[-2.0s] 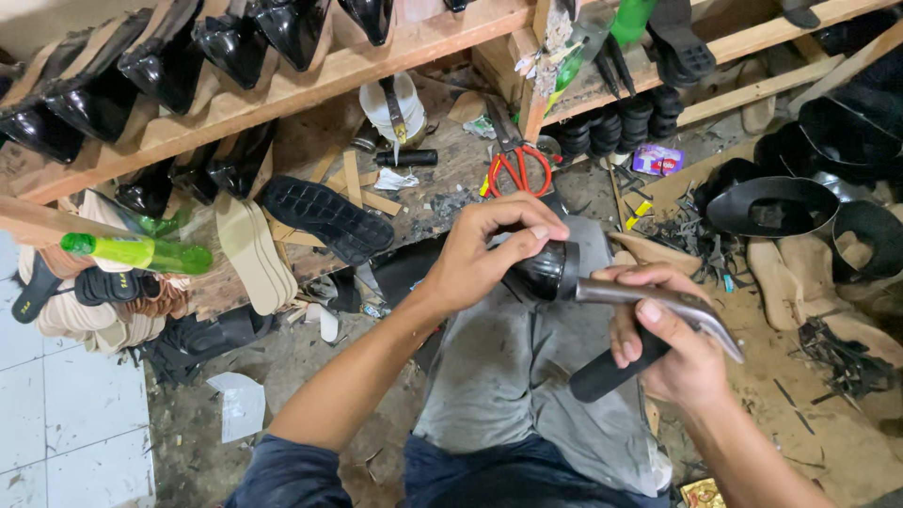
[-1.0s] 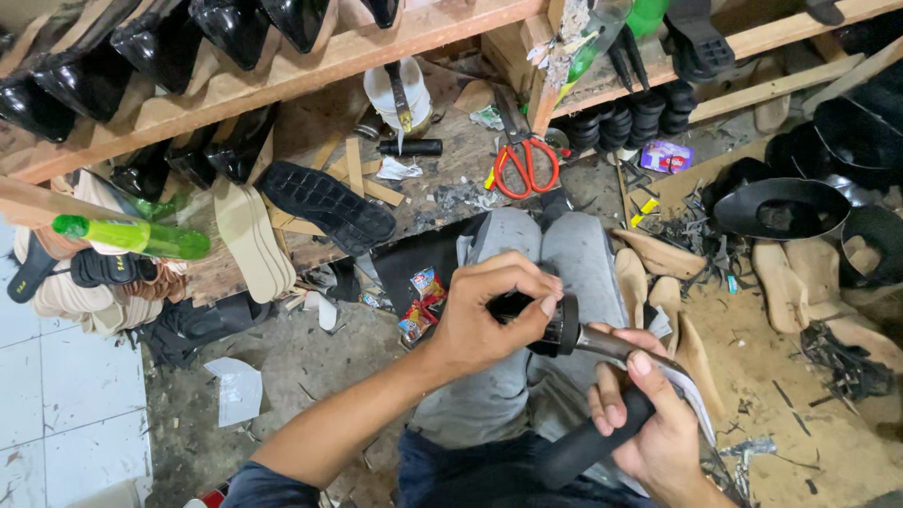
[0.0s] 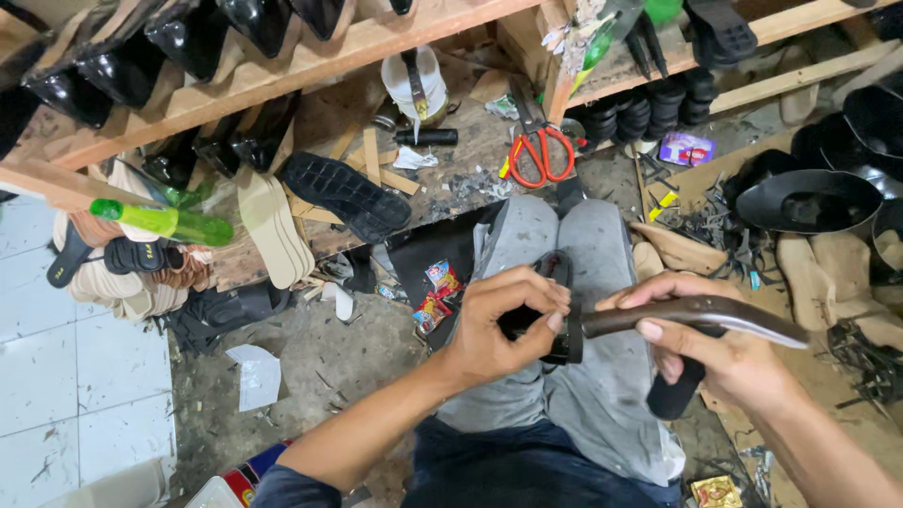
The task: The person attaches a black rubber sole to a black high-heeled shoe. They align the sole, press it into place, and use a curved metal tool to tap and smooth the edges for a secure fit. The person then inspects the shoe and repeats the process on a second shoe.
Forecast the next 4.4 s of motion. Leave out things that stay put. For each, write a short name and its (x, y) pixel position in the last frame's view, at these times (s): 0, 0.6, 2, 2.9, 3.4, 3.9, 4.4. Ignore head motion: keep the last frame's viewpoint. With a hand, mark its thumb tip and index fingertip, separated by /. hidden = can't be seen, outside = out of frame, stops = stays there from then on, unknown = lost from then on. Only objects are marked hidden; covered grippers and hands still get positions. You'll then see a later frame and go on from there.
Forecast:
black patent shoe on wooden last: (550, 317) (544, 312) (557, 293) (560, 286) (560, 283) (559, 283) (558, 291)
curved metal hammer with black handle: (691, 325) (666, 404) (663, 315) (641, 269) (641, 233) (648, 216) (724, 178)
left hand: (555, 313)/(554, 310) (537, 330)/(534, 306) (559, 327)/(549, 308) (560, 317)/(550, 298) (562, 315)/(553, 292) (563, 314)/(553, 293) (561, 325)/(553, 303)
right hand: (645, 328)/(631, 311) (648, 390)/(628, 371) (606, 315)/(606, 307) (609, 254)/(613, 247) (593, 225)/(597, 218) (594, 220)/(597, 211) (645, 164)/(648, 149)

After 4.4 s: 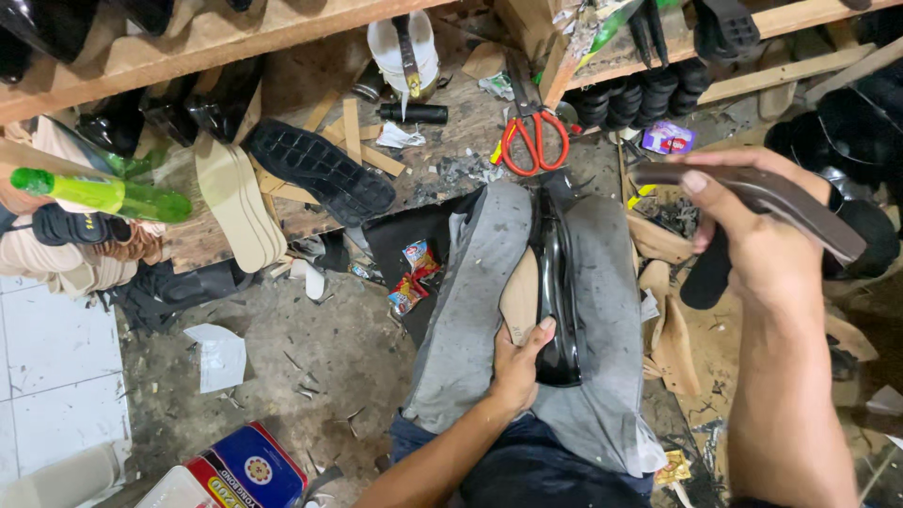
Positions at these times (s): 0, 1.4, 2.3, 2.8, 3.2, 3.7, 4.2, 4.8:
black patent shoe on wooden last: (547, 289) (562, 236) (574, 231) (547, 220) (568, 233) (554, 218) (551, 229) (556, 228)
curved metal hammer with black handle: (745, 205) (691, 299) (697, 263) (623, 253) (685, 287) (624, 241) (622, 229) (664, 272)
left hand: (549, 325)/(541, 300) (492, 190)/(494, 183) (529, 173)/(524, 179) (521, 174)/(518, 177) (513, 180)/(512, 183) (522, 178)/(517, 181) (505, 183)/(505, 193) (500, 190)/(499, 200)
right hand: (664, 182)/(667, 164) (652, 288)/(672, 289) (642, 269)/(626, 239) (576, 250)/(574, 226) (639, 277)/(643, 253) (569, 239)/(563, 212) (568, 244)/(572, 227) (636, 305)/(627, 304)

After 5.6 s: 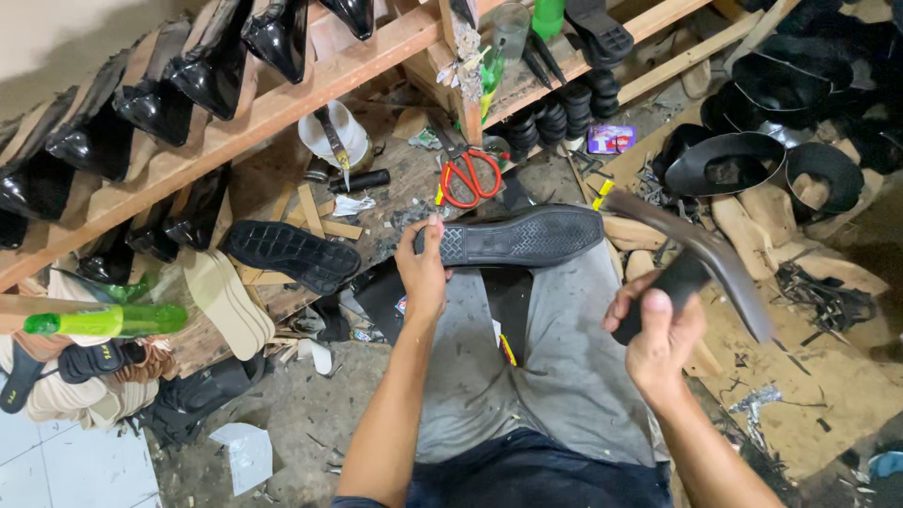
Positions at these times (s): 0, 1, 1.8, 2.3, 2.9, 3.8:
curved metal hammer with black handle: (689, 265) (719, 265) (553, 297) (475, 268) (496, 301) (525, 269)
left hand: (436, 221)/(439, 226) (439, 228)/(442, 232) (414, 223)/(440, 223) (411, 223)/(442, 225) (435, 220)/(452, 221) (431, 218)/(448, 221)
right hand: (652, 283)/(635, 284) (685, 296)/(664, 289) (553, 332)/(524, 302) (487, 296)/(491, 282) (496, 316)/(495, 296) (510, 299)/(517, 303)

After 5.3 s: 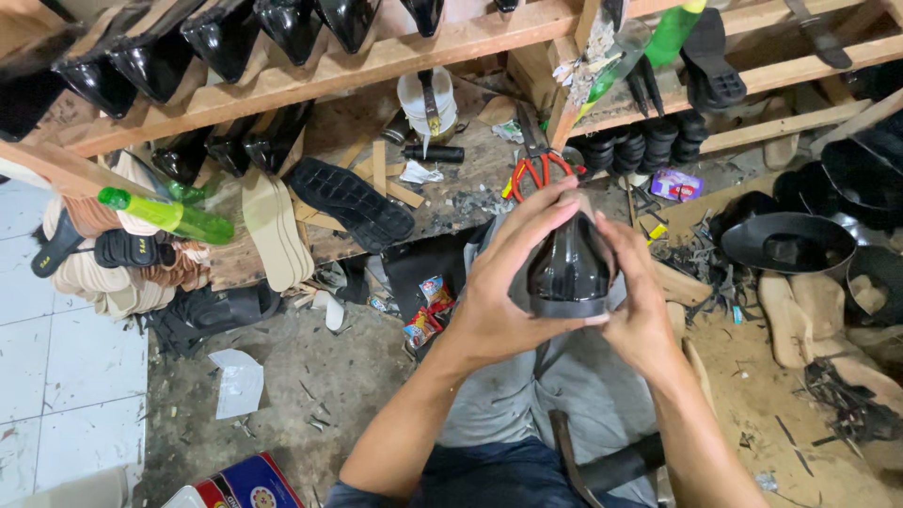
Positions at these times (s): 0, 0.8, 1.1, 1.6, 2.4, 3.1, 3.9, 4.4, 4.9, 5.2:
black patent shoe on wooden last: (570, 261) (638, 268) (618, 288) (591, 311) (543, 330) (595, 359) (606, 351) (597, 366) (609, 323) (606, 257)
left hand: (599, 319)/(571, 207) (515, 293)/(489, 259) (529, 245)/(511, 202) (559, 256)/(580, 227) (505, 261)/(512, 235) (530, 265)/(551, 225) (562, 253)/(593, 205) (608, 337)/(630, 297) (580, 306)/(606, 243) (619, 298)/(606, 214)
right hand: (587, 305)/(599, 218) (695, 295)/(697, 263) (686, 358)/(665, 297) (573, 394)/(621, 355) (550, 416)/(582, 354) (637, 442)/(597, 373) (594, 440)/(635, 365) (575, 413)/(628, 407) (584, 397)/(647, 370) (606, 425)/(620, 371)

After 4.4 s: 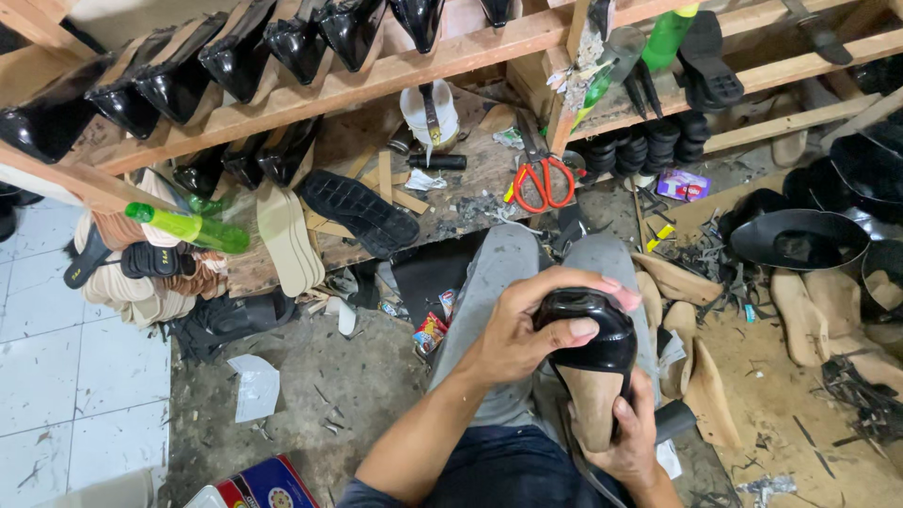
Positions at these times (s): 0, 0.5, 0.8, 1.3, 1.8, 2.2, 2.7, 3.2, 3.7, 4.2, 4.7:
black patent shoe on wooden last: (588, 360) (601, 319) (597, 255) (559, 249) (557, 250) (553, 248) (553, 250) (542, 253) (562, 309) (566, 308) (617, 273)
curved metal hammer with black handle: (656, 428) (656, 428) (656, 428) (697, 371) (746, 256) (737, 270) (740, 300) (666, 315) (589, 330) stops
left hand: (590, 328)/(611, 290) (567, 301)/(594, 241) (609, 294)/(596, 214) (552, 258)/(590, 207) (547, 273)/(590, 211) (547, 258)/(586, 209) (554, 255)/(576, 208) (543, 285)/(587, 216) (538, 228)/(546, 204) (504, 237)/(508, 211) (496, 280)/(504, 263)
right hand: (575, 409)/(621, 400) (582, 393)/(642, 364) (605, 421)/(617, 368) (647, 411)/(647, 383) (651, 298)/(665, 301) (647, 316)/(657, 316) (637, 309)/(636, 321) (619, 431)/(620, 423) (560, 397)/(600, 346) (576, 379)/(597, 334) (620, 327)/(630, 296)

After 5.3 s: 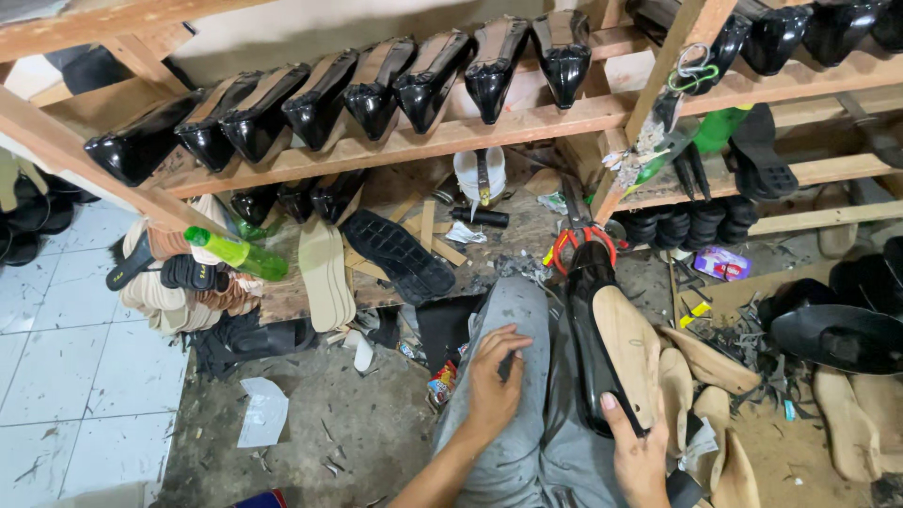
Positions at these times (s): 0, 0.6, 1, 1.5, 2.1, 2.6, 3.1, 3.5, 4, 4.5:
black patent shoe on wooden last: (610, 339) (535, 338) (409, 265) (598, 334) (592, 345) (530, 340) (497, 345) (487, 332) (497, 334) (572, 319)
left hand: (518, 354)/(528, 342) (568, 408)/(530, 359) (428, 302)/(412, 280) (558, 442)/(566, 383) (550, 375)/(550, 334) (543, 406)/(509, 357) (498, 384)/(489, 359) (469, 358)/(475, 341) (487, 368)/(484, 348) (517, 386)/(532, 337)
right hand: (607, 399)/(633, 374) (551, 424)/(574, 358) (588, 405)/(591, 363) (581, 405)/(630, 369) (584, 411)/(619, 374) (531, 442)/(556, 368) (567, 405)/(583, 346) (616, 392)/(615, 366) (618, 382)/(616, 365) (585, 468)/(641, 363)

